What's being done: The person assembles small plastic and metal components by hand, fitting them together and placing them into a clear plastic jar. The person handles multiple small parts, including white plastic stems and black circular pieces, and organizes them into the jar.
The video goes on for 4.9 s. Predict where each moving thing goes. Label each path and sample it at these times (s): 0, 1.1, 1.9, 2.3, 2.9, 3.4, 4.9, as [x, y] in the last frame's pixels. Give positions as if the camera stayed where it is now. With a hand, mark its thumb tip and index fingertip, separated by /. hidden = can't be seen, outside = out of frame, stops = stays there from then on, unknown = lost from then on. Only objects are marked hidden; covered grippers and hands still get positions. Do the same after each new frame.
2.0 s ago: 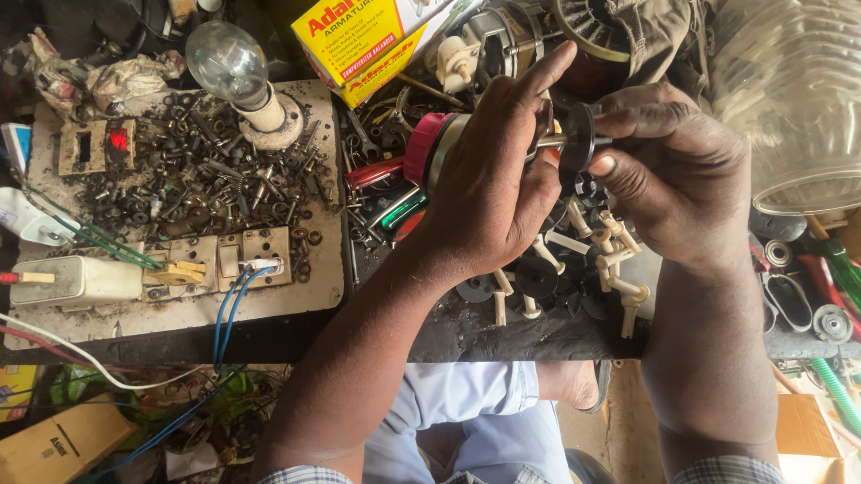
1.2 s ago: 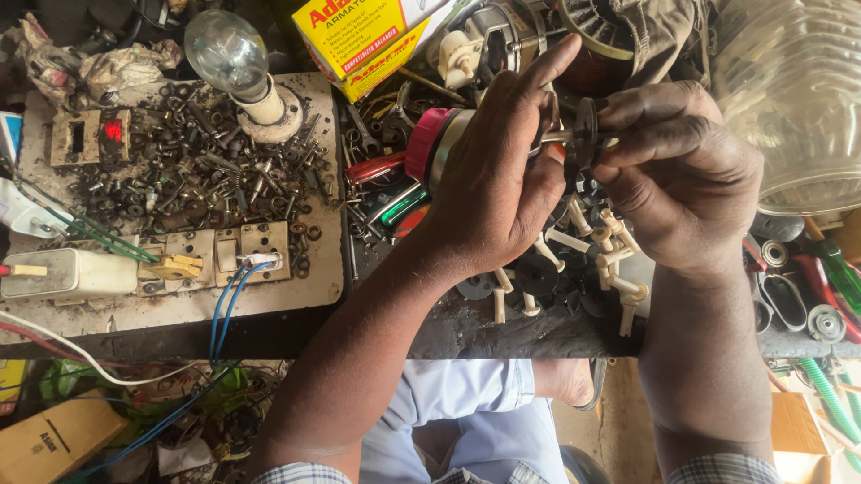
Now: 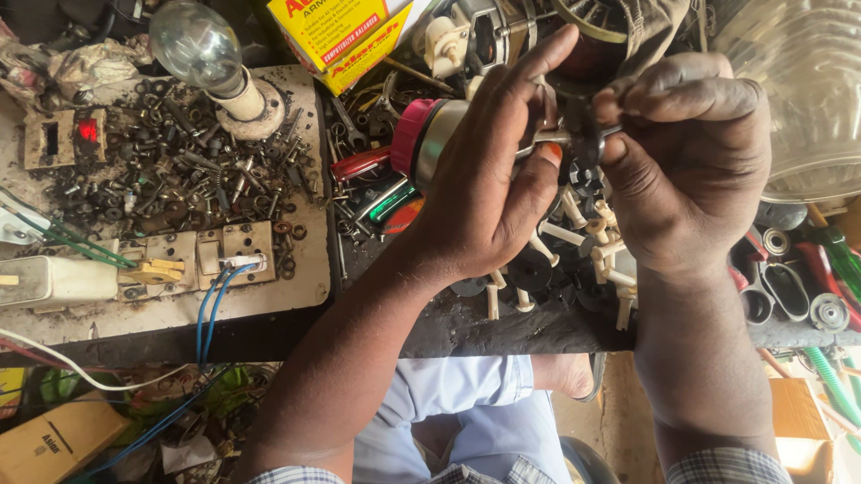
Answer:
black plastic toothed coupler: [587, 137] [584, 168] [587, 175] [580, 172] [597, 457] outside [578, 481]
metal shaft with blade: [549, 134] [530, 164] [530, 166] [527, 164] [534, 393] outside [557, 457]
left hand: [542, 151]/[547, 46] [538, 176]/[552, 144] [539, 178]/[556, 164] [549, 172]/[555, 144] [528, 407]/[546, 339] outside/[496, 481] [558, 473]/[582, 432]
right hand: [606, 145]/[659, 109] [576, 203]/[586, 162] [569, 216]/[577, 187] [579, 212]/[589, 190] outside/[600, 480] outside outside

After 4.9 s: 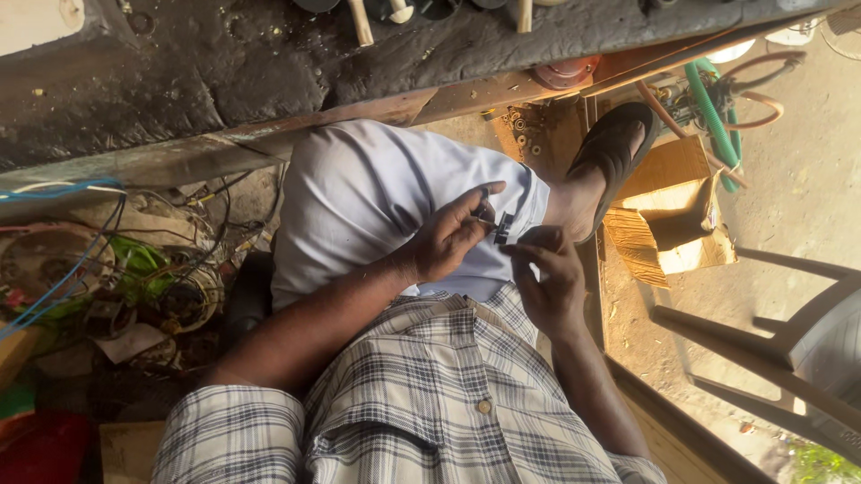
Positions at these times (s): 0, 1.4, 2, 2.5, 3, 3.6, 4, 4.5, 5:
black plastic toothed coupler: [503, 230] [504, 235] [513, 260] [521, 320] [524, 325] [598, 235] [626, 231] [522, 315] [475, 319]
metal shaft with blade: [483, 218] [485, 223] [496, 243] [501, 300] [505, 306] [582, 216] [607, 213] [501, 292] [451, 299]
left hand: [485, 230]/[503, 189] [483, 233]/[503, 184] [489, 257]/[518, 206] [492, 311]/[535, 272] [499, 318]/[541, 280] [581, 225]/[609, 195] [607, 220]/[632, 192] [494, 313]/[542, 254] [438, 315]/[485, 252]
right hand: [518, 255]/[509, 244] [508, 251]/[511, 227] [511, 276]/[518, 258] [531, 355]/[579, 317] [572, 342]/[593, 337] [570, 313]/[587, 311] [561, 317]/[583, 318] [607, 330]/[631, 322] [539, 407]/[571, 368]

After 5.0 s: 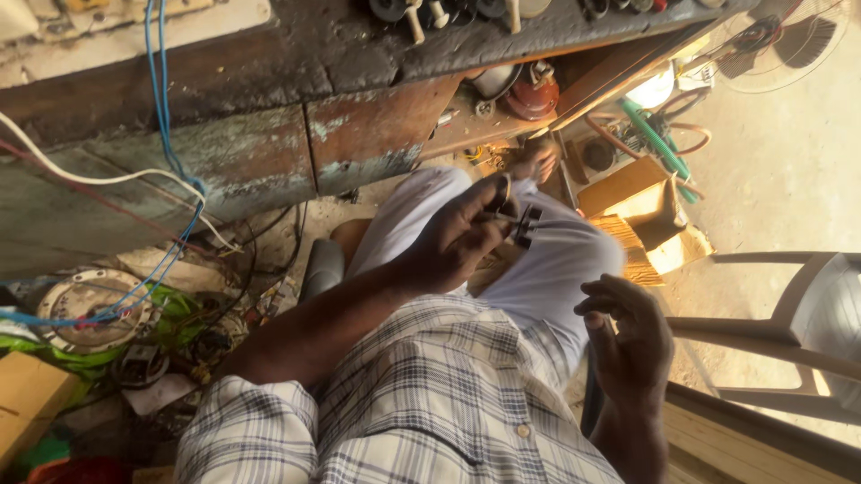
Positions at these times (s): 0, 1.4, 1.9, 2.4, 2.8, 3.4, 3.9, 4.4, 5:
black plastic toothed coupler: [527, 227] [394, 72] [396, 57] [386, 30] [383, 25] [373, 29] [378, 31] [374, 29] [394, 29]
metal shaft with blade: [506, 215] [366, 47] [370, 43] [357, 22] [354, 15] [347, 28] [352, 31] [351, 25] [364, 24]
left hand: [497, 230]/[527, 171] [373, 64]/outside [370, 62]/outside [363, 39]/outside [362, 27]/outside [350, 44]/outside [353, 52]/outside [359, 40]/outside [368, 37]/outside
right hand: [589, 311]/[607, 277] [417, 68]/[409, 44] [407, 57]/[403, 42] [392, 32]/[390, 18] [390, 20]/[389, 15] [379, 36]/[379, 18] [382, 43]/[380, 17] [381, 45]/[381, 6] [398, 41]/[393, 26]

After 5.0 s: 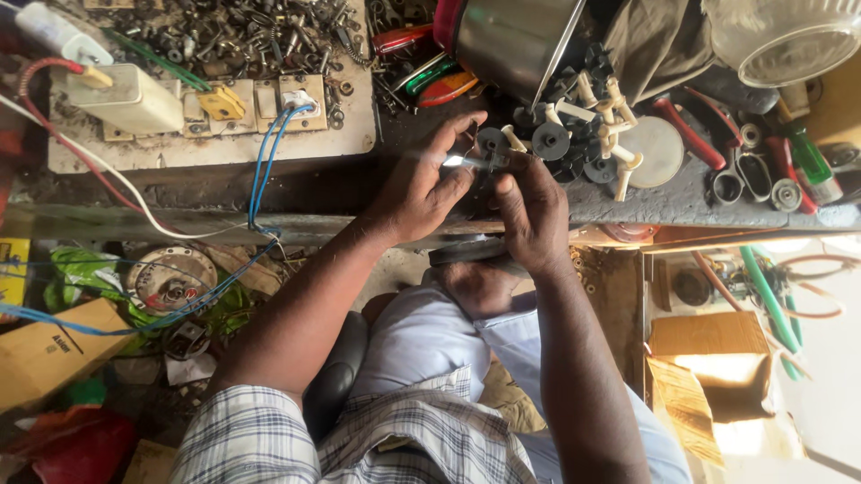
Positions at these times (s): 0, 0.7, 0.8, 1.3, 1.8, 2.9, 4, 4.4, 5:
black plastic toothed coupler: [496, 165] [496, 175] [495, 179] [496, 176] [497, 179] [493, 183] [553, 357] [554, 372] [543, 390]
metal shaft with blade: [467, 160] [466, 166] [467, 172] [472, 172] [469, 170] [469, 174] [531, 312] [553, 363] [559, 369]
left hand: [467, 171]/[479, 112] [476, 176]/[484, 119] [479, 178]/[489, 123] [483, 176]/[490, 120] [477, 179]/[488, 122] [479, 182]/[491, 127] [547, 357]/[579, 315] [551, 386]/[583, 343] [562, 385]/[577, 364]
right hand: [496, 180]/[498, 160] [497, 194]/[507, 160] [501, 193]/[510, 160] [512, 198]/[506, 194] [505, 192]/[505, 176] [495, 204]/[510, 171] [537, 375]/[557, 354] [532, 389]/[552, 372] [536, 401]/[558, 387]

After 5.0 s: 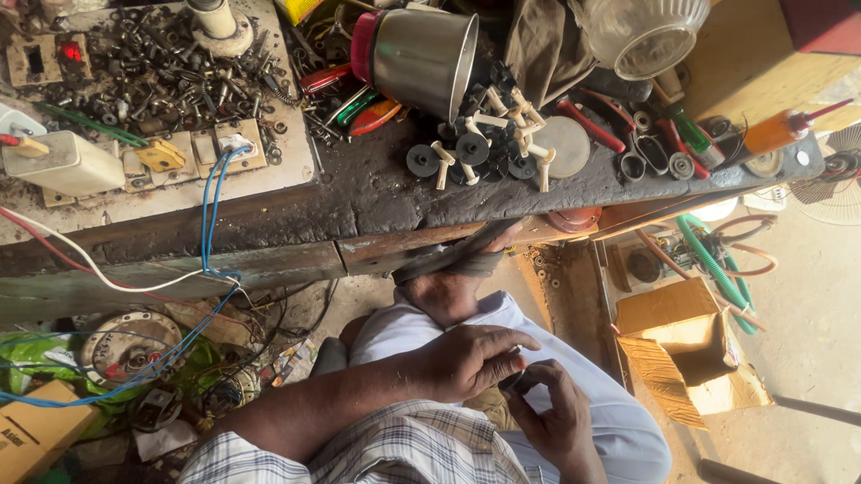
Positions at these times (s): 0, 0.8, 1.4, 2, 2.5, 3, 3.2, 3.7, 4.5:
black plastic toothed coupler: [513, 379] [529, 396] [525, 391] [527, 398] [524, 374] [526, 390] [524, 391] [528, 394] [522, 388]
metal shaft with blade: [518, 354] [541, 362] [534, 356] [534, 364] [524, 340] [526, 349] [524, 350] stops
left hand: [522, 367]/[535, 346] [552, 374]/[557, 366] [543, 365]/[553, 355] [541, 373]/[552, 369] [533, 346]/[547, 346] [534, 356]/[546, 354] [531, 358]/[545, 356] [531, 362]/[544, 359] [526, 358]/[540, 360]
right hand: [508, 391]/[525, 373] [503, 419]/[549, 391] [544, 403]/[540, 395] [525, 405]/[557, 378] [505, 421]/[526, 392] [514, 413]/[538, 381] [514, 409]/[535, 389] [529, 399]/[549, 378] [518, 397]/[550, 383]

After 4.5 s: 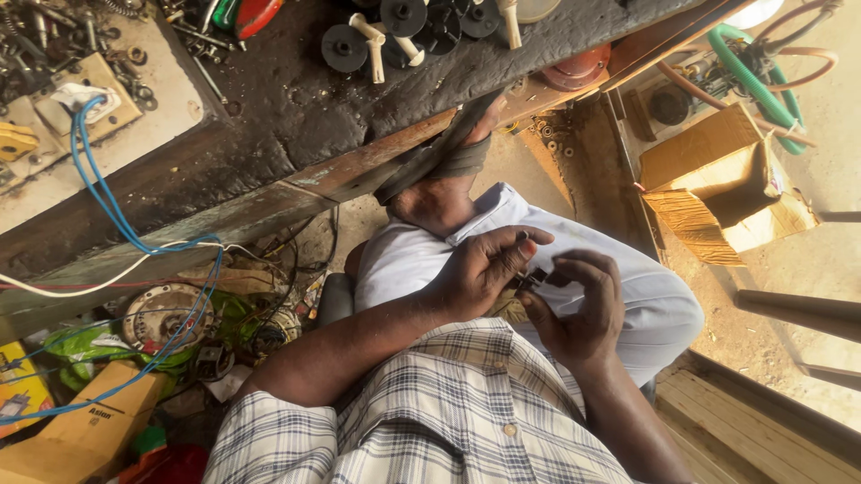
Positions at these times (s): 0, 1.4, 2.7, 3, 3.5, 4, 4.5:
black plastic toothed coupler: [530, 282] [530, 277] [517, 266] [522, 262] [521, 266] [515, 263] hidden
metal shaft with blade: [522, 243] [513, 236] [509, 227] [510, 229] [505, 228] [500, 225] hidden
left hand: [529, 250]/[548, 247] [522, 243]/[541, 235] [519, 234]/[538, 224] [517, 236]/[537, 229] [511, 232]/[534, 228] [507, 229]/[528, 223] [430, 161]/[425, 123]
right hand: [527, 292]/[560, 271] [508, 299]/[539, 257] [512, 288]/[523, 260] [514, 290]/[514, 273] [502, 316]/[512, 307] [519, 309]/[539, 281] [520, 292]/[536, 268]

